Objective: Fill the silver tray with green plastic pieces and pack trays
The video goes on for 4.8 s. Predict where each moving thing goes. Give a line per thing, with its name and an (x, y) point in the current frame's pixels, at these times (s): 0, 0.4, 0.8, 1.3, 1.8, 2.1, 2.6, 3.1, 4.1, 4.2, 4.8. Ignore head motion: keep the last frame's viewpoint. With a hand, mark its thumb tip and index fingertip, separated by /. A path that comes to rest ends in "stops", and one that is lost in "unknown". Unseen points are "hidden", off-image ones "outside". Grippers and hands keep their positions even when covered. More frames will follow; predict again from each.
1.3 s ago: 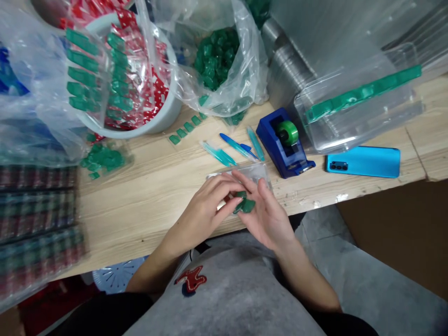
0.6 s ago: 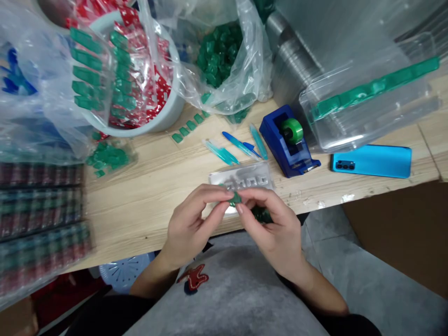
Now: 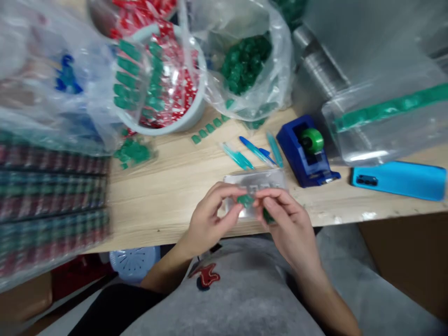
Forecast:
small bunch of green plastic pieces: (268, 215) (251, 202) (244, 205) (254, 206) (248, 200) (253, 196) (254, 199) (247, 205) hidden hidden hidden
green plastic piece: (245, 200) (124, 157) hidden hidden hidden hidden hidden hidden hidden hidden hidden
green plastic piece: hidden hidden hidden hidden hidden hidden hidden hidden (231, 206) (228, 203) (238, 219)
left hand: (239, 205)/(246, 194) (131, 148)/(132, 152) (239, 215)/(242, 197) (246, 214)/(257, 201) (244, 203)/(252, 191) (248, 196)/(256, 188) (250, 201)/(256, 194) (243, 201)/(245, 200) (230, 209)/(233, 205) (225, 208)/(225, 200) (229, 226)/(226, 211)
right hand: (264, 200)/(258, 196) (257, 197)/(251, 186) (252, 201)/(243, 180) (253, 211)/(251, 179) (251, 209)/(250, 177) (252, 208)/(249, 179) (260, 208)/(248, 182) (251, 211)/(251, 197) (236, 192)/(235, 190) (238, 191)/(235, 189) (234, 228)/(242, 218)

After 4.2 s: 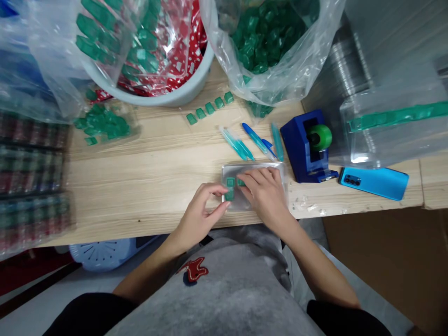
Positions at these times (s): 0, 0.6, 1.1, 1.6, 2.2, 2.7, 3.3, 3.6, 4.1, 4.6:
green plastic piece: (229, 195) (251, 215) (257, 184) stops
handful of green plastic pieces: hidden hidden hidden hidden hidden hidden (291, 30) (277, 168) (250, 173) (243, 199)
green plastic piece: hidden hidden hidden hidden hidden hidden hidden hidden (282, 186) (263, 207)
left hand: (226, 201)/(228, 192) (244, 224)/(245, 209) (239, 179)/(246, 177) (217, 171)/(222, 169) (236, 64)/(248, 59) unknown
right hand: (239, 183)/(235, 180) (250, 226)/(259, 216) (257, 188)/(255, 179) (261, 185)/(256, 177) (256, 184)/(255, 180) (296, 199)/(288, 188) (305, 194)/(300, 186) (290, 196)/(297, 164) (287, 195)/(287, 173) (269, 210)/(261, 204)

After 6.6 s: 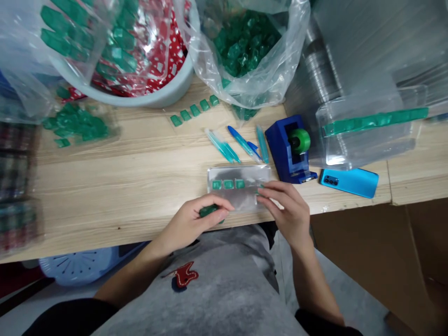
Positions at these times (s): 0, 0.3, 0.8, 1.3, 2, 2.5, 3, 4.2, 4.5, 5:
handful of green plastic pieces: (208, 210) (204, 204) (208, 203) (209, 208) (219, 226) (216, 216) (214, 216) (202, 198) (205, 199) (210, 205)
green plastic piece: (260, 189) (249, 184) stops
green plastic piece: hidden hidden (229, 205) (236, 207) (239, 221) (240, 214) (238, 222) (266, 185) (264, 183) (260, 182)
left hand: (227, 210)/(232, 212) (220, 203)/(222, 203) (225, 212)/(228, 192) (232, 208)/(229, 207) (232, 221)/(239, 223) (235, 215)/(230, 218) (233, 215)/(228, 222) (218, 194)/(219, 203) (221, 195)/(222, 204) (209, 189)/(226, 182)
right hand: (256, 198)/(250, 191) (249, 188)/(242, 181) (238, 214)/(233, 193) (240, 212)/(233, 200) (246, 225)/(242, 217) (250, 224)/(248, 215) (241, 229)/(244, 230) (268, 188)/(262, 184) (264, 186)/(261, 185) (261, 187)/(254, 180)

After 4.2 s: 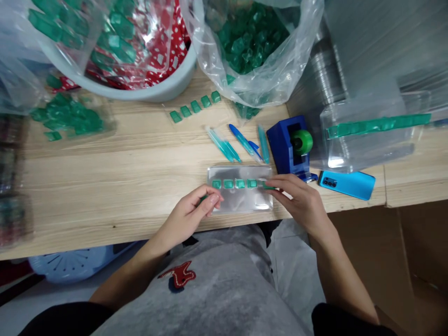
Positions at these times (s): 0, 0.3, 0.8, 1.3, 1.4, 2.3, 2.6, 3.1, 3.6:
silver plastic tray: (240, 189) (240, 189) (240, 189) (240, 189) (240, 189) (240, 189) (240, 189) (240, 189) (249, 194)
handful of green plastic pieces: (203, 198) (206, 199) (212, 206) (193, 198) (186, 195) (176, 2) hidden hidden hidden
green plastic piece: (252, 184) (252, 184) (252, 184) (252, 184) (252, 184) (252, 184) (252, 184) (252, 184) (261, 184)
left hand: (220, 195)/(220, 203) (223, 196)/(223, 205) (212, 190)/(228, 182) (184, 174)/(205, 170) (179, 175)/(195, 169) outside (254, 120)/(264, 118) (239, 211)/(236, 214) (235, 216)/(235, 221)
right hand: (270, 189)/(264, 185) (266, 187)/(263, 185) (263, 188)/(255, 180) (261, 186)/(253, 178) (265, 184)/(257, 175) (292, 185)/(286, 183) (296, 200)/(288, 194) (292, 199)/(291, 187) (293, 206)/(284, 190)

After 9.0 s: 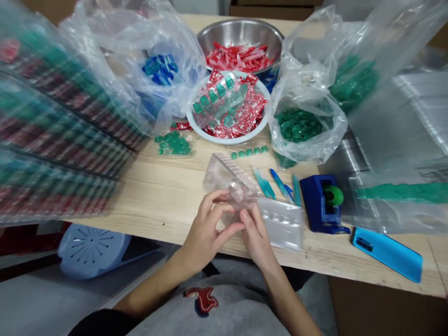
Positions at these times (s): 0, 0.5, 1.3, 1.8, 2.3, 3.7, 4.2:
stack of clear plastic trays: (230, 183) (222, 194) (231, 202) (230, 197) (233, 199) (216, 207) (222, 209)
left hand: (237, 220)/(236, 213) (221, 218)/(224, 204) (228, 233)/(231, 227) (224, 232)/(225, 228) (226, 225)/(230, 218) (215, 240)/(221, 196) (218, 233)/(222, 215)

